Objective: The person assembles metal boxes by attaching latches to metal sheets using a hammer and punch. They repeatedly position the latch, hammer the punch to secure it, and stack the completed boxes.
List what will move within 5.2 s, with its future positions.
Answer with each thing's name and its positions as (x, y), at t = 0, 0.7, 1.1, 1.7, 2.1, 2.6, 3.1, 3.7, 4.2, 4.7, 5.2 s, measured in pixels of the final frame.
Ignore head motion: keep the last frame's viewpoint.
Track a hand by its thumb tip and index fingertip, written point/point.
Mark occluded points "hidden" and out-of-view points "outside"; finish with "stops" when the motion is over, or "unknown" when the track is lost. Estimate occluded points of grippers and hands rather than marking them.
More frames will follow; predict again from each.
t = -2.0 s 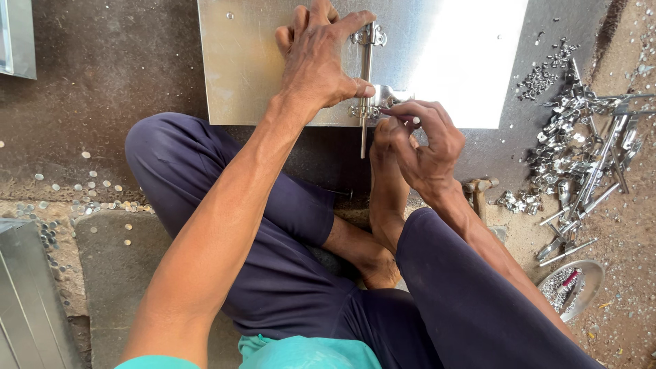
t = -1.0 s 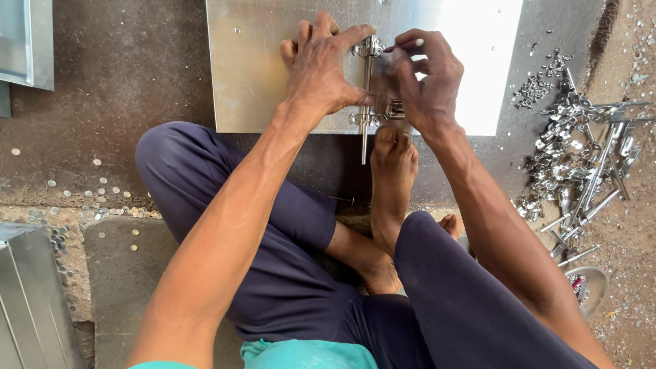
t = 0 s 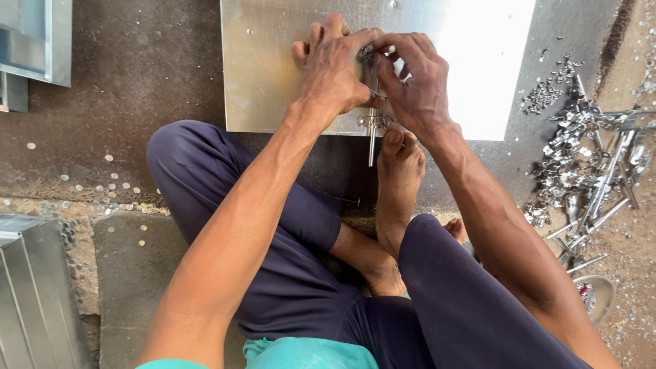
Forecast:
shiny metal sheet: (373, 64) (373, 64) (373, 64) (373, 64) (373, 64) (373, 64) (373, 64) (420, 51) (421, 77) stops
steel sliding bolt latch: (373, 101) (374, 102) (364, 102) (366, 100) (365, 99) (394, 113) (341, 139) (365, 167) stops
small steel latch staple: (404, 114) (404, 114) (404, 114) (410, 109) (409, 110) (431, 119) (467, 153) (477, 153) stops
dark red marker pen: (383, 50) (425, 118) (434, 124) (440, 117) (435, 111) (457, 166) (460, 154) stops
round-headed steel punch: hidden hidden hidden hidden hidden hidden hidden hidden hidden (362, 125) (391, 113)
wooden-handled ball-peen hammer: (490, 210) (490, 210) (490, 210) (490, 210) (490, 210) (490, 210) (490, 210) (490, 210) (490, 210) (487, 220) (473, 205)
left hand: (377, 109)/(379, 44) (371, 87)/(361, 51) (398, 122)/(397, 99) (399, 122)/(403, 103) (396, 123)/(402, 103) (376, 140)/(406, 106) (359, 180)/(362, 171) (340, 102)/(338, 97) (347, 162)/(347, 153) (370, 145)/(373, 134) (397, 117)/(399, 107)
right hand: (380, 57)/(378, 47) (412, 120)/(402, 116) (434, 120)/(434, 113) (430, 118)/(433, 110) (432, 118)/(439, 108) (460, 147)/(472, 136) (466, 161)/(478, 151) (548, 114)/(534, 138) (503, 146)/(496, 148) (483, 248)/(495, 247) (478, 254)/(477, 227)

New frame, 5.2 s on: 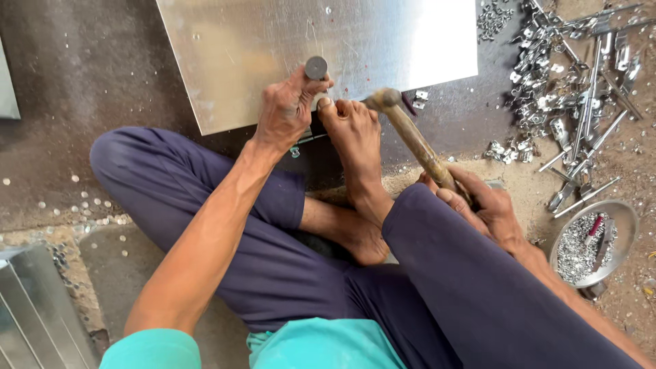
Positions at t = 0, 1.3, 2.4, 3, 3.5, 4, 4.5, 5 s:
round-headed steel punch: (316, 76) (330, 58) (321, 70) (364, 34) (361, 21) (363, 37) (373, 50) (371, 47)
wooden-handled ball-peen hammer: (418, 146) (432, 99) (457, 104) (496, 60) (539, 64) (483, 58) (496, 80) (518, 58)
left hand: (322, 78)/(322, 67) (333, 74)/(332, 60) (328, 75)/(329, 69) (368, 51)/(371, 35) (369, 37)/(371, 28) (371, 46)/(372, 39) (371, 60)/(375, 44) (371, 57)/(374, 39)
right hand: (447, 198)/(444, 171) (444, 169)/(447, 136) (462, 174)/(469, 142) (480, 140)/(473, 139) (503, 160)/(494, 169) (477, 143)/(469, 138) (475, 159)/(477, 137) (477, 144)/(472, 136)

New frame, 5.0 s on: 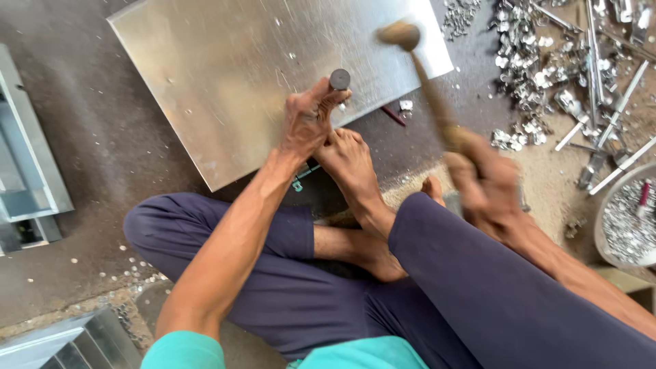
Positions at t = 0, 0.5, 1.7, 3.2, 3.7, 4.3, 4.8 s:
shiny metal sheet: (282, 67) (282, 67) (282, 67) (282, 67) (282, 67) (277, 51) (263, 57)
round-headed steel punch: (339, 85) (194, 112) (276, 72) (297, 68) (325, 43) hidden hidden
wooden-handled ball-peen hammer: (430, 94) (452, 38) (291, 81) (309, 113) (440, 188) (422, 182) (422, 182)
left hand: (342, 93)/(340, 78) (192, 108)/(195, 97) (282, 81)/(278, 68) (295, 73)/(295, 63) (320, 51)/(310, 41) (270, 173)/(273, 162) (296, 173)/(259, 146)
right hand: (450, 159)/(446, 150) (441, 82)/(450, 93) (388, 139)/(393, 148) (392, 160)/(390, 134) (481, 214)/(487, 192) (395, 108)/(393, 94) (459, 47)/(459, 38)

